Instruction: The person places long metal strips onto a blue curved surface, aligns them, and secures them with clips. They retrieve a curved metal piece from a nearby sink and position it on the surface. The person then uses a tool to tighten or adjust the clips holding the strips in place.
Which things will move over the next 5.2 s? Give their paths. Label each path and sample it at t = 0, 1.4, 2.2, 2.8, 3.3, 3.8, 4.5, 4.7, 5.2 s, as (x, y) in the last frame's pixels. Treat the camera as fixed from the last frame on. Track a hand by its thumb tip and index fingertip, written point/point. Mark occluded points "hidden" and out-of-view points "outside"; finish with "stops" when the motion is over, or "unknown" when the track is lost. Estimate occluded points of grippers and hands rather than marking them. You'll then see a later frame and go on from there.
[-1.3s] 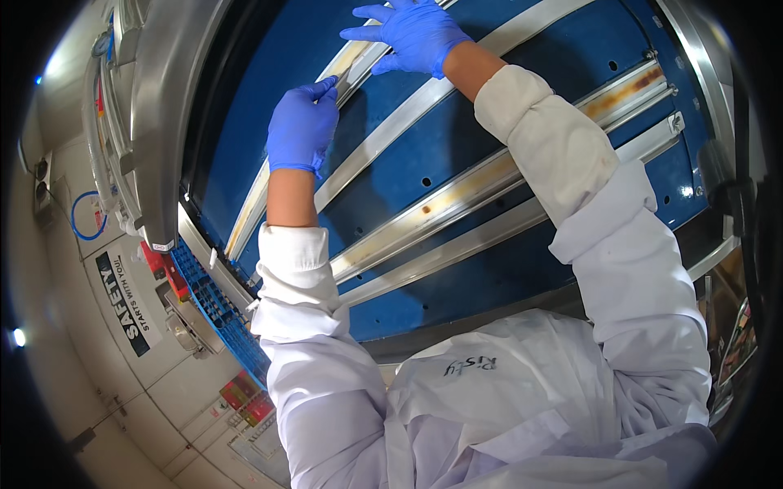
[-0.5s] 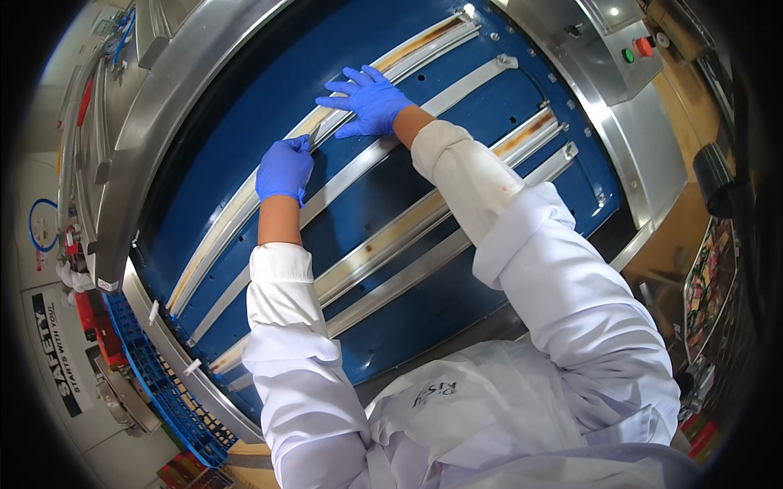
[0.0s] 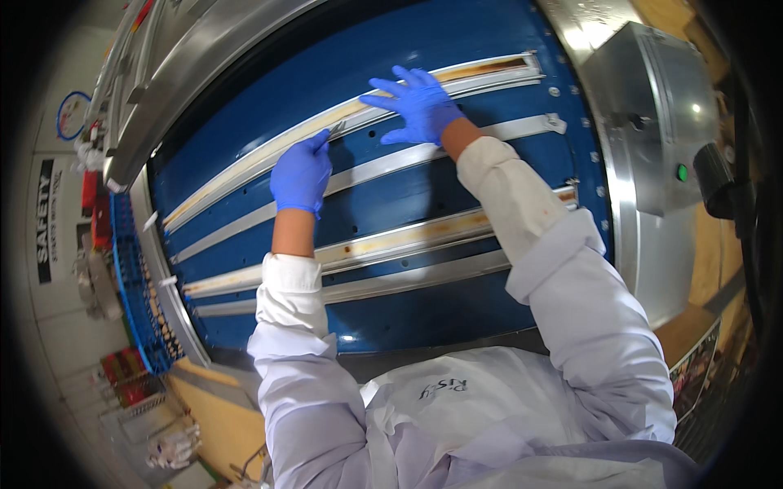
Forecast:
small thin metal blade tool: (334, 131) (338, 123) (340, 126) (361, 117) (366, 114) (355, 117) (363, 112) (363, 110) (372, 110)
left hand: (325, 143)/(324, 137) (333, 128)/(333, 124) (335, 130)/(332, 125) (355, 119)/(351, 116) (361, 118)/(356, 113) (352, 122)/(346, 117) (360, 116)/(354, 112) (358, 113)/(353, 110) (370, 112)/(363, 109)

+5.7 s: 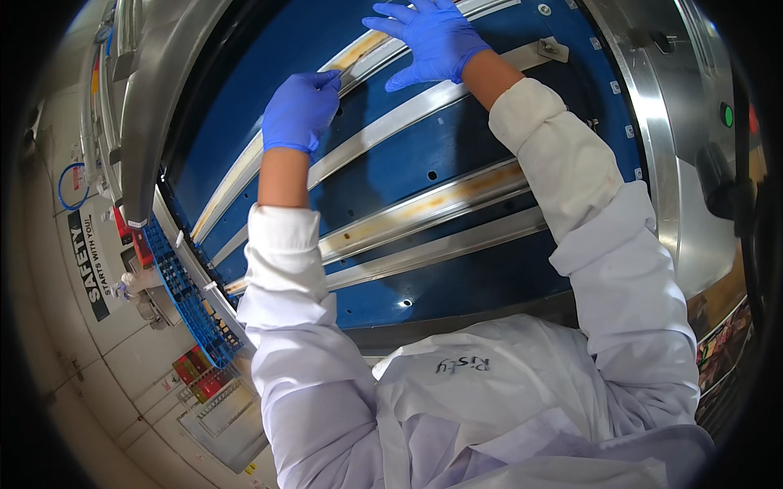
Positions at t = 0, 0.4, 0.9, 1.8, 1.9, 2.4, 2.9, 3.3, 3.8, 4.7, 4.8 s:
small thin metal blade tool: (344, 73) (309, 108) (356, 65) (359, 60) (357, 65) (351, 67) (365, 56) (362, 63) (356, 62) (352, 73) (351, 74)
left hand: (334, 80)/(331, 76) (304, 108)/(299, 107) (350, 70)/(344, 66) (356, 61)/(348, 61) (350, 66)/(344, 65) (342, 68)/(337, 63) (357, 63)/(351, 60) (359, 66)/(355, 67) (350, 69)/(349, 63) (337, 85)/(340, 72) (338, 86)/(341, 73)

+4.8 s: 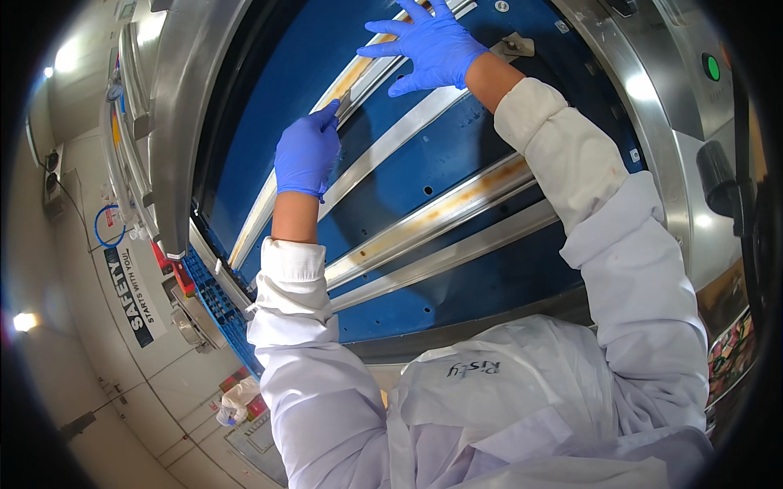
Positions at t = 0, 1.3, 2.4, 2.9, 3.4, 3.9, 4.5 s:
small thin metal blade tool: (343, 104) (356, 80) (350, 78) (366, 66) (362, 72) (372, 60) (386, 51)
left hand: (331, 117)/(334, 104) (344, 89)/(349, 77) (343, 86)/(345, 76) (360, 75)/(360, 66) (356, 80)/(356, 71) (365, 72)/(363, 61) (369, 63)/(371, 50)

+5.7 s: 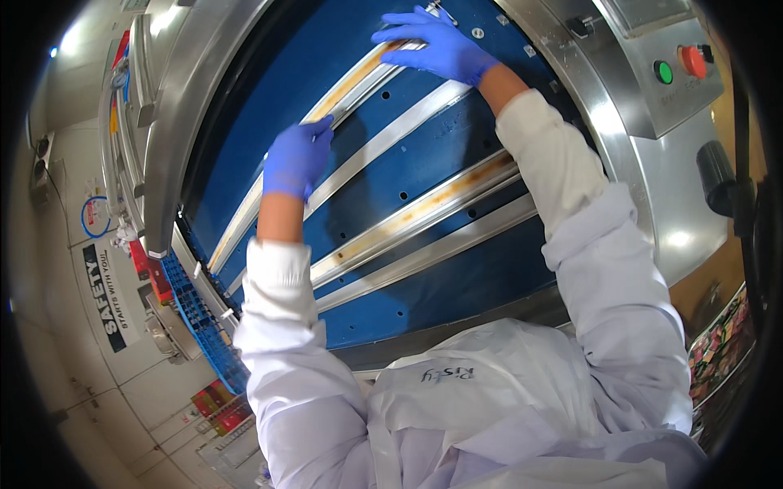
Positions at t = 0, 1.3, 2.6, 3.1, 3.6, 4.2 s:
small thin metal blade tool: (335, 120) (428, 91) (423, 34) (406, 43) (410, 41) (435, 24)
left hand: (327, 134)/(325, 125) (395, 219)/(376, 188) (389, 252)/(384, 233) (393, 250)/(387, 232) stops
right hand: (384, 68)/(381, 45) (440, 121)/(427, 100) (444, 31)/(425, 29) (427, 38)/(420, 35) (424, 33)/(429, 30) (452, 22)/(450, 18)

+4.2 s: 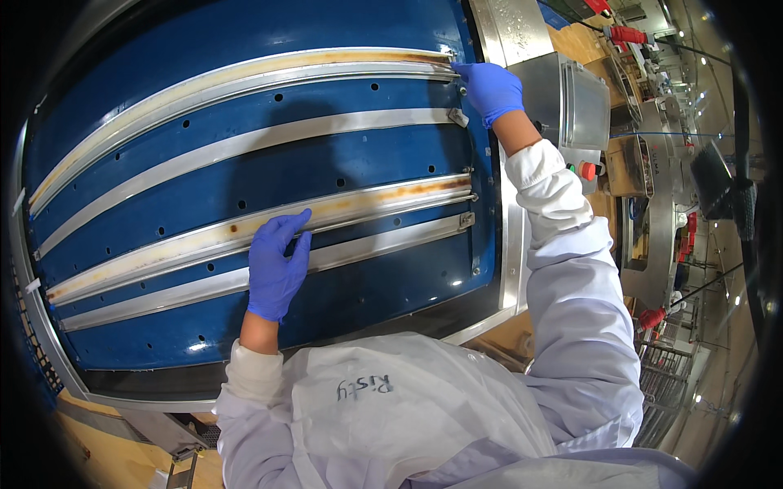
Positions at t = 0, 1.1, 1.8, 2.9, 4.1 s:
small thin metal blade tool: (445, 67) (461, 69) (458, 67) (456, 65) (446, 65)
right hand: (462, 75)/(456, 71) (477, 77)/(466, 67) (472, 75)/(463, 67) (473, 71)/(461, 63) (466, 73)/(453, 64)

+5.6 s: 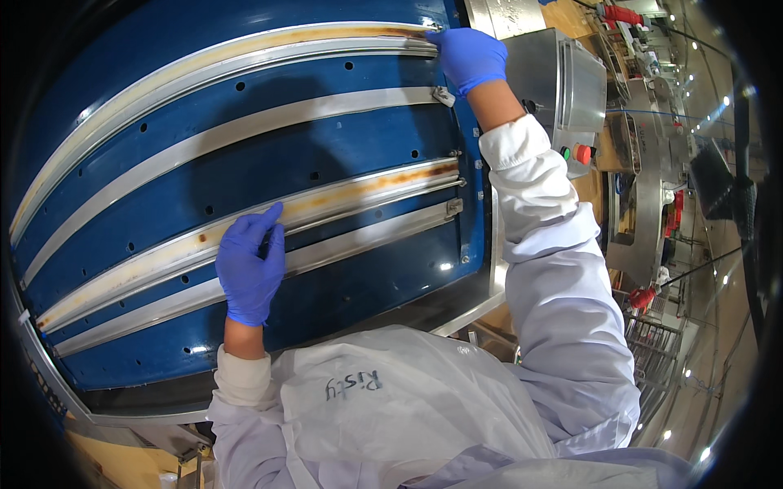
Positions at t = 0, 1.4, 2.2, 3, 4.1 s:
small thin metal blade tool: (421, 39) (413, 40) (410, 36) (407, 38) (395, 37)
right hand: (443, 45)/(431, 34) (436, 47)/(424, 34) (433, 44)/(418, 32) (429, 44)/(414, 31) (423, 44)/(408, 32)

